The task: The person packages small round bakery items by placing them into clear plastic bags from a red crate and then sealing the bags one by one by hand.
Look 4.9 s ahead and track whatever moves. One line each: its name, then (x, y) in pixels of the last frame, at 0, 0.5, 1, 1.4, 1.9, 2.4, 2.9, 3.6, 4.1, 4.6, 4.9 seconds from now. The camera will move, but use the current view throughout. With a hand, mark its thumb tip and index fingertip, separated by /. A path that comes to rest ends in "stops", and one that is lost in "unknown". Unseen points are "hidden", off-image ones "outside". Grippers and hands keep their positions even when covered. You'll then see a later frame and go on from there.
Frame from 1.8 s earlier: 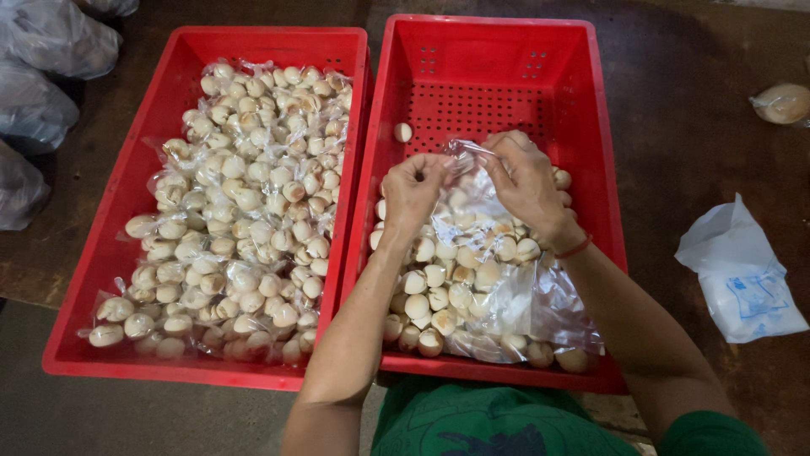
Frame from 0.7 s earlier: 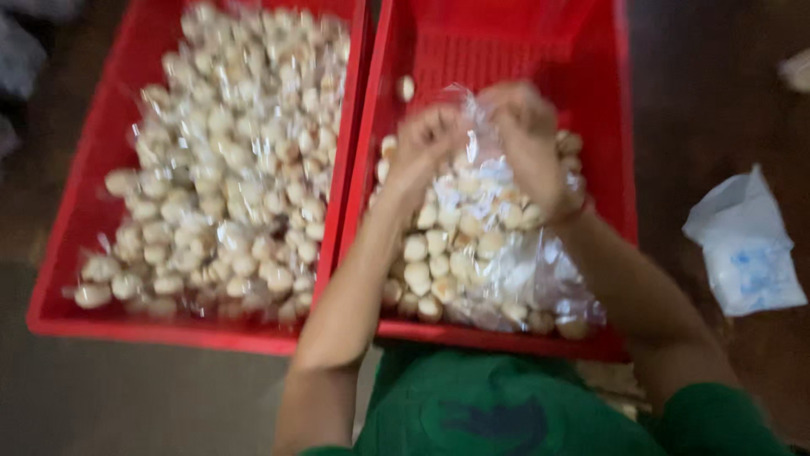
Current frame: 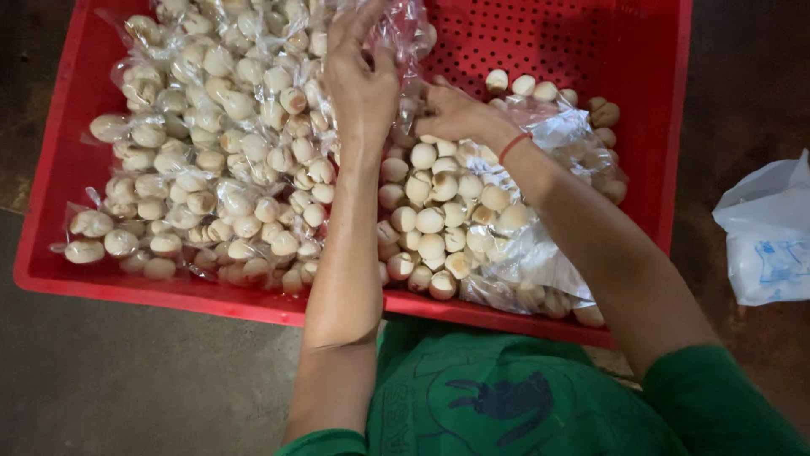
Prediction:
clear plastic bag: (402, 44) (407, 52) (418, 50) (423, 61) (426, 100) (487, 101) (482, 115) (467, 127) (517, 142) (497, 160) (423, 163)
handful of small round buns: hidden (488, 108) (442, 132) (462, 118) (499, 92) (478, 109) (477, 141) (464, 142) (513, 155) (493, 173) (424, 164)
stack of clear plastic bags: (557, 137) (556, 113) (594, 151) stops
left hand: (374, 50)/(376, 8) (382, 67)/(377, 14) (398, 57)/(388, 15) (404, 67)/(396, 26) (465, 111)/(465, 67) (462, 106)/(473, 52) (458, 106)/(457, 70) (465, 95)/(469, 110) (525, 116)/(525, 106) (494, 134)/(500, 137) (388, 144)/(391, 147)
right hand: (411, 127)/(401, 101) (471, 112)/(464, 89) (434, 153)/(431, 123) (433, 157)/(439, 139) (486, 108)/(483, 74) (513, 122)/(481, 79) (507, 115)/(500, 120) (491, 131)/(487, 126) (529, 115)/(518, 115) (513, 153)/(516, 132) (459, 163)/(458, 162)

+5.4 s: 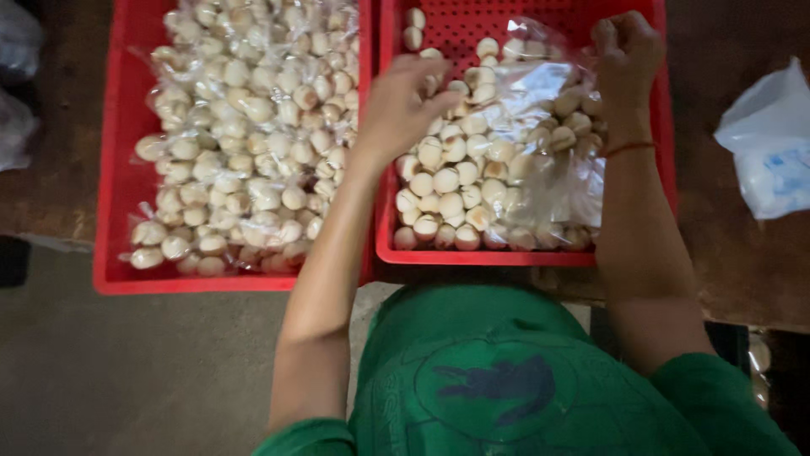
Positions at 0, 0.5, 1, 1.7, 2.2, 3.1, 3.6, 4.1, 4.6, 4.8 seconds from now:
clear plastic bag: hidden (536, 82) (540, 68) (520, 65) (518, 87) (513, 75) (492, 76) (449, 67) outside outside
handful of small round buns: hidden hidden hidden hidden hidden hidden hidden hidden (424, 43) (438, 59)
left hand: (453, 105)/(440, 76) (504, 91)/(500, 75) (506, 69)/(504, 51) (476, 53)/(479, 54) (505, 66)/(511, 63) (497, 57)/(505, 58) (475, 50)/(480, 53) (440, 39)/(442, 53) outside outside
right hand: (604, 28)/(599, 36) (575, 50)/(592, 43) (566, 58)/(564, 63) (580, 46)/(591, 29) (535, 63)/(538, 80) (523, 55)/(532, 37) (532, 49)/(537, 50) (445, 34)/(450, 31) (425, 37)/outside (430, 69)/(430, 34)

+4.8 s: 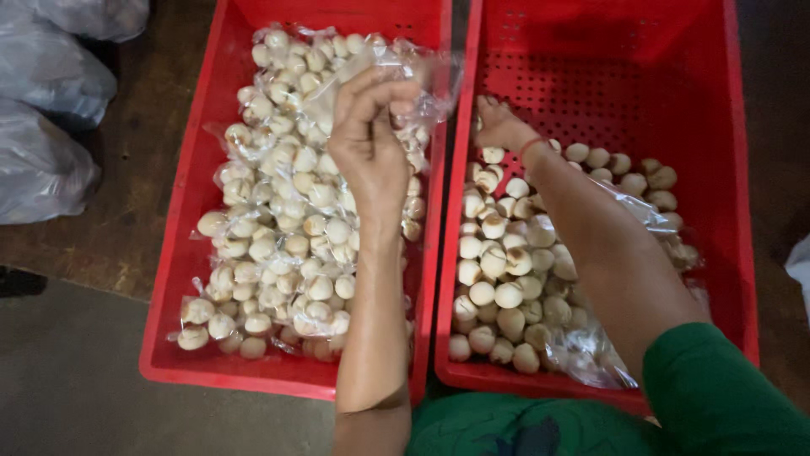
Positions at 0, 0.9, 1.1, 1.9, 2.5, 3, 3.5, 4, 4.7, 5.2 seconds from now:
clear plastic bag: (424, 86) (436, 129) (483, 149) (547, 181) (620, 131) (551, 222) (576, 207) (546, 207) hidden hidden
clear plastic bag: hidden hidden hidden hidden hidden hidden hidden hidden (609, 164) (637, 171)
handful of small round buns: (481, 122) (565, 145) (554, 179) (553, 199) (622, 131) (549, 231) (578, 213) (544, 213) hidden hidden
left hand: (384, 93)/(403, 85) (478, 154)/(480, 124) (526, 186)/(541, 138) (532, 186)/(550, 131) (561, 181)/(566, 169) (547, 193)/(555, 198) (567, 196)/(568, 187) (510, 186)/(519, 187) (578, 174)/(583, 120) (627, 141)/(644, 130)
right hand: (472, 132)/(475, 97) (586, 142)/(562, 132) (564, 161)/(549, 165) (591, 197)/(566, 174) (657, 211)/(644, 208) (571, 209)/(569, 211) (591, 196)/(580, 182) (594, 200)/(590, 193) (770, 118)/(757, 123) (691, 131)/(692, 137)

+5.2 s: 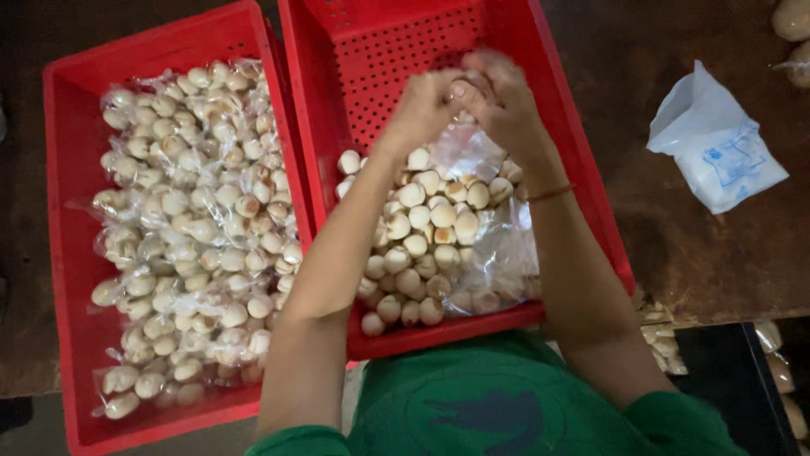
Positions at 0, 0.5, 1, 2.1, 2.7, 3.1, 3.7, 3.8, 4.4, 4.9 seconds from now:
clear plastic bag: (466, 117) (434, 93) (420, 137) (409, 131) (355, 130) (365, 138) (380, 137) (385, 147) (397, 142) (409, 147)
handful of small round buns: hidden hidden hidden hidden hidden hidden hidden (418, 150) (421, 158) (433, 141)
stack of clear plastic bags: hidden hidden hidden hidden (479, 151) (479, 151) (457, 134) (464, 138) (419, 153) (419, 153)
left hand: (457, 93)/(467, 78) (405, 108)/(413, 111) (410, 134)/(415, 131) (404, 116)/(404, 111) (347, 100)/(329, 87) (358, 116)/(352, 107) (371, 127)/(364, 117) (375, 130)/(367, 118) (401, 132)/(393, 119) (397, 130)/(392, 108)
right hand: (476, 68)/(484, 72) (454, 82)/(461, 96) (421, 115)/(419, 107) (409, 122)/(417, 116) (405, 146)/(414, 109) (418, 150)/(420, 139) (416, 159)/(415, 149) (419, 159)/(418, 149) (414, 137)/(406, 128) (420, 130)/(419, 130)

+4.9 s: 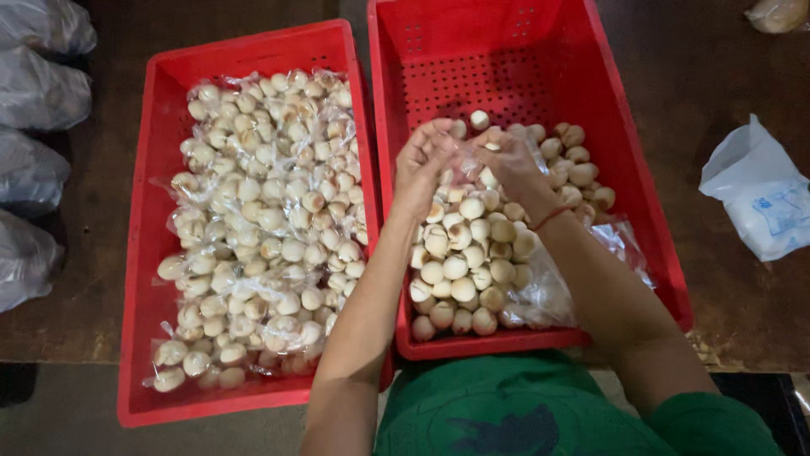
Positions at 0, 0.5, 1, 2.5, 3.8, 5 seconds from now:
clear plastic bag: (461, 162) (456, 168) (460, 166) (476, 177) (344, 164) hidden
handful of small round buns: (483, 158) (466, 160) (458, 152) (475, 187) (347, 164) hidden
left hand: (452, 144)/(449, 124) (442, 173)/(448, 142) (449, 169)/(458, 132) (479, 166)/(482, 173) (311, 135)/(310, 145) (506, 187)/(523, 179)
right hand: (472, 147)/(470, 147) (483, 138)/(477, 133) (474, 157)/(461, 140) (477, 150)/(475, 152) (543, 97)/(534, 104) (565, 100)/(556, 106)

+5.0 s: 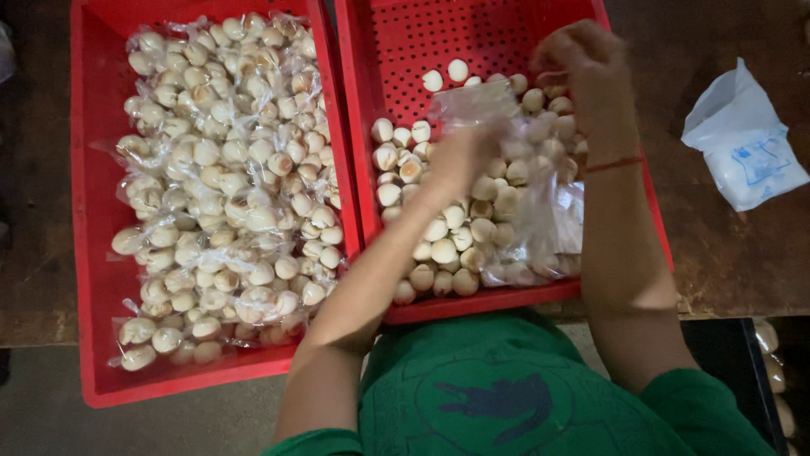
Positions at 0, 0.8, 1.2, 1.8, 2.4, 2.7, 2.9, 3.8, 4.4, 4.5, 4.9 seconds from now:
clear plastic bag: (475, 106) (492, 59) (464, 79) (473, 107) (429, 83) (431, 95) (455, 106) (459, 111) (458, 108) (456, 106) (446, 118)
left hand: (489, 147)/(508, 138) (467, 118)/(467, 94) (430, 93)/(433, 92) (450, 107)/(451, 115) (452, 111)/(451, 110) (430, 93)/(433, 85) (438, 97)/(441, 85) (448, 109)/(450, 113) (436, 95)/(446, 98) (438, 98)/(444, 98) (445, 103)/(444, 90)
right hand: (558, 47)/(547, 55) (529, 44)/(526, 39) (497, 53)/(524, 31) (494, 51)/(507, 55) (459, 89)/(466, 87) (456, 91)/(459, 90) (467, 91)/(464, 99) (469, 77)/(485, 78) (465, 89)/(464, 92) (463, 88)/(466, 95) (455, 114)/(449, 118)

